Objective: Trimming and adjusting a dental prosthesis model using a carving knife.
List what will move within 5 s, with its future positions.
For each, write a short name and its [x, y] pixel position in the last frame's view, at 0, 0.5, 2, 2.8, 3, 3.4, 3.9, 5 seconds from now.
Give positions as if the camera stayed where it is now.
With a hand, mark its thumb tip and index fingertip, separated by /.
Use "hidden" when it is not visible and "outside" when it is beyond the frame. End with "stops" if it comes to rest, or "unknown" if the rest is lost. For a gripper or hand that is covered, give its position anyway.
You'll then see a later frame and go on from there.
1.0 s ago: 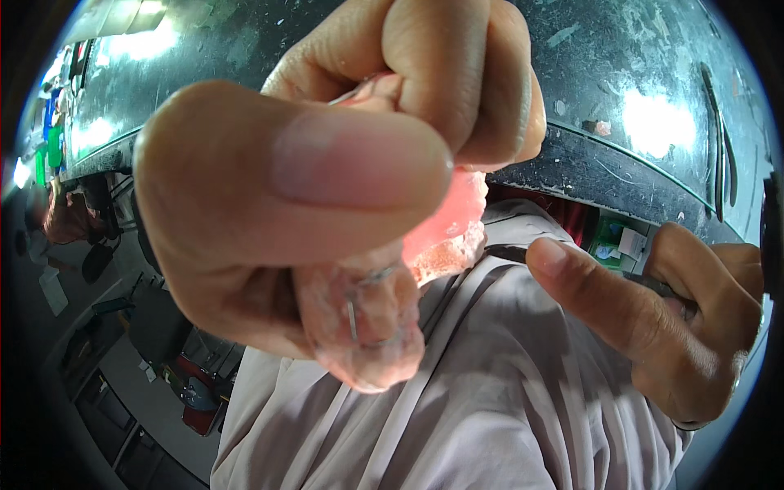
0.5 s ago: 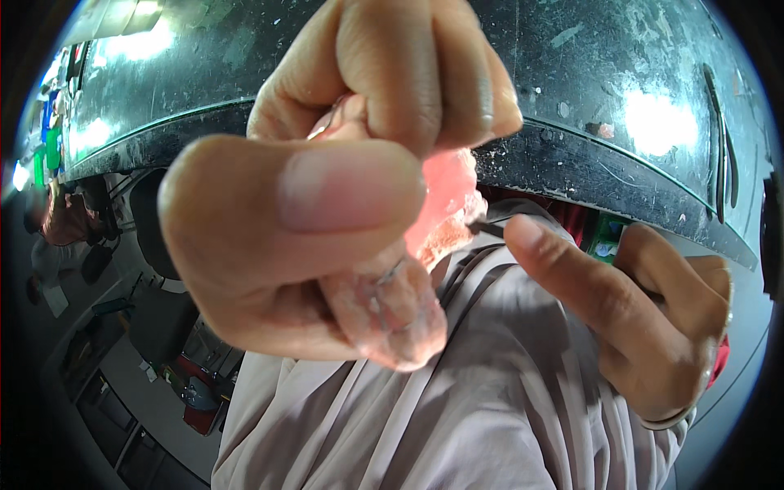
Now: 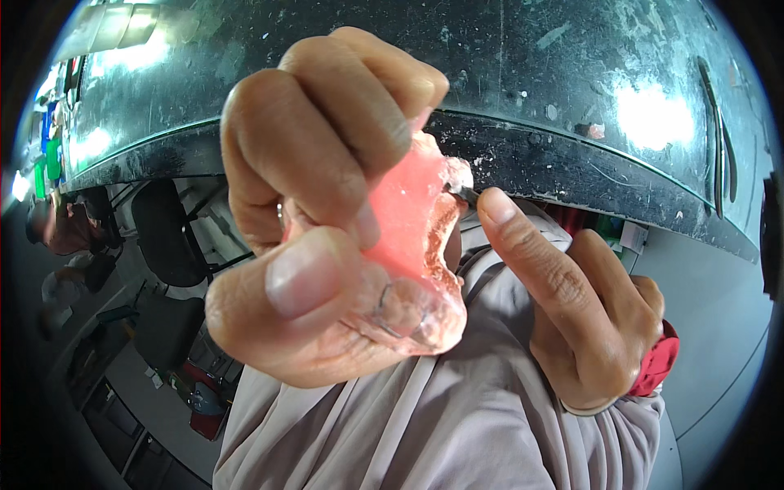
pink dental prosthesis model: [394, 239] [372, 266] [341, 247] [345, 244] [311, 229] [279, 204] [274, 192] [274, 219]
metal carving knife: [514, 223] [538, 241] [552, 229] [499, 228] [493, 223] [495, 218] [508, 246] [489, 236]
left hand: [300, 320]/[329, 240] [294, 352]/[322, 262] [270, 316]/[292, 245] [297, 318]/[298, 236] [212, 224]/[251, 187] [181, 136]/[224, 150] [181, 127]/[220, 150] [188, 151]/[236, 173]
right hand: [552, 283]/[519, 207] [577, 269]/[551, 225] [575, 271]/[521, 195] [527, 256]/[492, 213] [513, 250]/[484, 201] [512, 254]/[471, 183] [525, 313]/[493, 198] [508, 253]/[449, 211]

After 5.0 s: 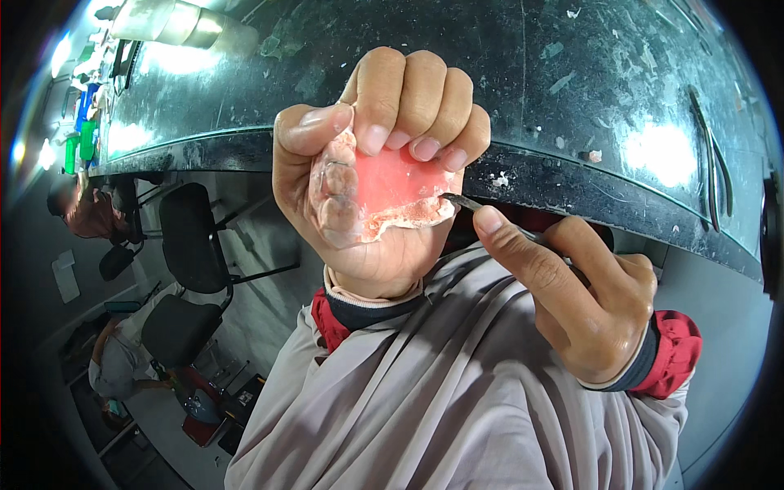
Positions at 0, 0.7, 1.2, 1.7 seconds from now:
pink dental prosthesis model: [386, 184] [403, 182] [370, 177] [466, 146]
metal carving knife: [521, 236] [526, 244] [570, 224] hidden
left hand: [341, 119]/[355, 150] [371, 132]/[380, 144] [319, 140]/[339, 143] [433, 117]/[393, 104]
right hand: [534, 255]/[494, 210] [534, 275]/[518, 215] [586, 237]/[597, 172] [548, 276]/[551, 263]

